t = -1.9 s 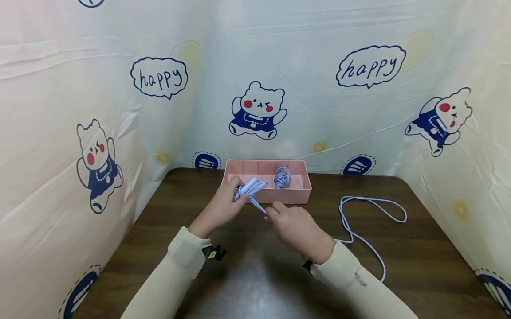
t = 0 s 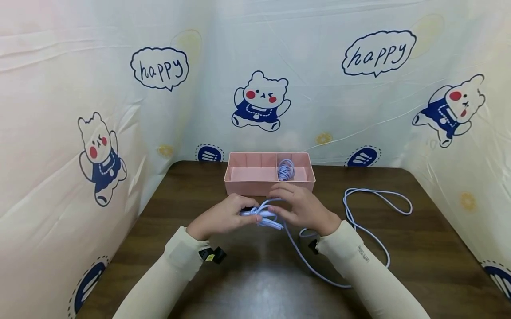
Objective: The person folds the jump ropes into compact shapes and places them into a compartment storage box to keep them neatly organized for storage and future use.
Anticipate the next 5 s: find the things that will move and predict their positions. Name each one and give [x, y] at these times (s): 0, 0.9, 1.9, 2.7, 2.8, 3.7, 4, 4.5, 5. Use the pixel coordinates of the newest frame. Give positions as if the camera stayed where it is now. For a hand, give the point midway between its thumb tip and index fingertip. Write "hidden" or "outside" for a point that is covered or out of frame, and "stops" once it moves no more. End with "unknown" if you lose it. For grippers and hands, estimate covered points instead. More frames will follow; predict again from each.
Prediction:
light blue jump rope: [262, 215] [258, 200] [260, 202] [263, 207] [262, 208] [265, 215] [267, 219] [262, 209] [261, 202]
left hand: [254, 219] [244, 199] [254, 206] [255, 210] [256, 209] [253, 218] [256, 222] [252, 209] [247, 209]
right hand: [261, 204] [258, 198] [259, 213] [260, 219] [260, 219] [259, 213] stops

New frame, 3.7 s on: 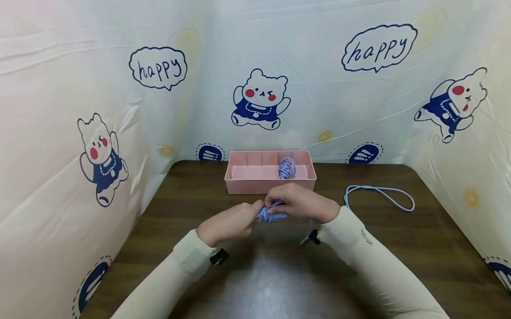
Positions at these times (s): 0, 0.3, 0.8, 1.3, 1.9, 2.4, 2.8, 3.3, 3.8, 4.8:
light blue jump rope: [267, 214] [268, 218] [263, 208] [262, 201] [258, 188] [253, 183] [262, 201] [270, 212] [268, 212] [251, 183]
left hand: [255, 217] [258, 221] [253, 208] [248, 208] [247, 194] [241, 192] [252, 206] [254, 220] [254, 223] [238, 193]
right hand: [260, 212] [262, 206] [262, 207] [261, 209] [255, 210] [261, 219] [264, 205] [272, 189] [269, 194] [264, 217]

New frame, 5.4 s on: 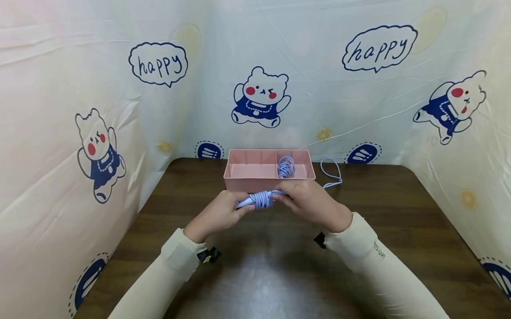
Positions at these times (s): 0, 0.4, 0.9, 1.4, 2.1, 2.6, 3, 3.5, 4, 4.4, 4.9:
light blue jump rope: [260, 199] [265, 210] [264, 209] [258, 189] [262, 186] [261, 181] [265, 183] [271, 211] [270, 214] [272, 223] [269, 211]
left hand: [245, 208] [247, 218] [248, 218] [245, 202] [249, 200] [244, 192] [248, 193] [254, 215] [250, 220] [253, 226] [250, 216]
right hand: [267, 199] [267, 192] [267, 193] [260, 198] [252, 205] [255, 219] [257, 214] [259, 203] [261, 204] [263, 207] [256, 208]

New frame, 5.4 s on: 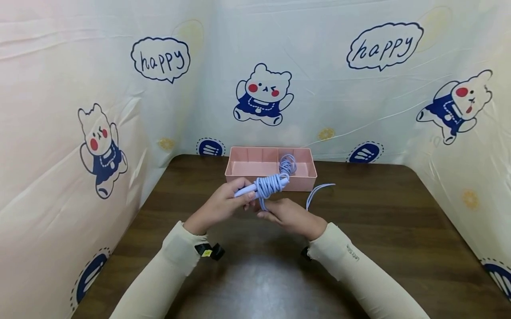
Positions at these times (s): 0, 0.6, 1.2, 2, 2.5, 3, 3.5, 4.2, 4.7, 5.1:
light blue jump rope: [267, 186] [262, 178] [266, 187] [281, 221] [276, 201] [274, 190] [270, 179] [264, 173] [275, 200] [280, 208]
left hand: [247, 195] [244, 185] [251, 191] [259, 220] [253, 203] [252, 192] [248, 182] [242, 176] [258, 200] [258, 209]
right hand: [248, 214] [255, 218] [266, 195] [269, 192] [262, 204] [260, 214] [258, 218] [258, 221] [271, 193] [277, 186]

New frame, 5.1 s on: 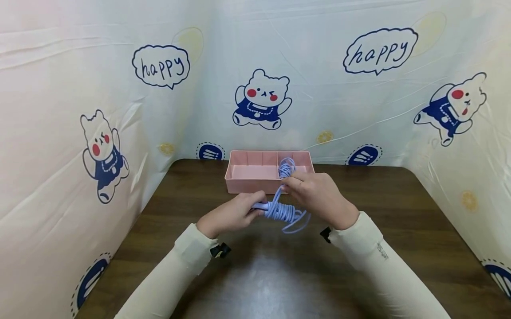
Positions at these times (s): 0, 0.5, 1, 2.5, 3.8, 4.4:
light blue jump rope: [279, 211] [280, 216] [273, 198] [266, 183] [272, 194] [264, 178]
left hand: [257, 211] [256, 215] [250, 200] [247, 184] [251, 193] [244, 179]
right hand: [275, 189] [273, 189] [261, 206] [264, 199] [264, 192] [257, 209]

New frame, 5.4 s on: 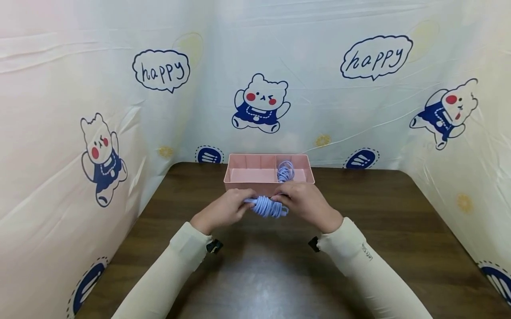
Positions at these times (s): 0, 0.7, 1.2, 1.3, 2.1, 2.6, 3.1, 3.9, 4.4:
light blue jump rope: [267, 207] [268, 218] [266, 226] [267, 226] [272, 192] [270, 176] [265, 170] [269, 171] [267, 166]
left hand: [250, 204] [249, 212] [247, 219] [248, 218] [253, 191] [251, 181] [248, 178] [253, 183] [217, 176]
right hand: [266, 199] [270, 196] [275, 196] [275, 194] [266, 193] [260, 187] [261, 180] [262, 176] [261, 167]

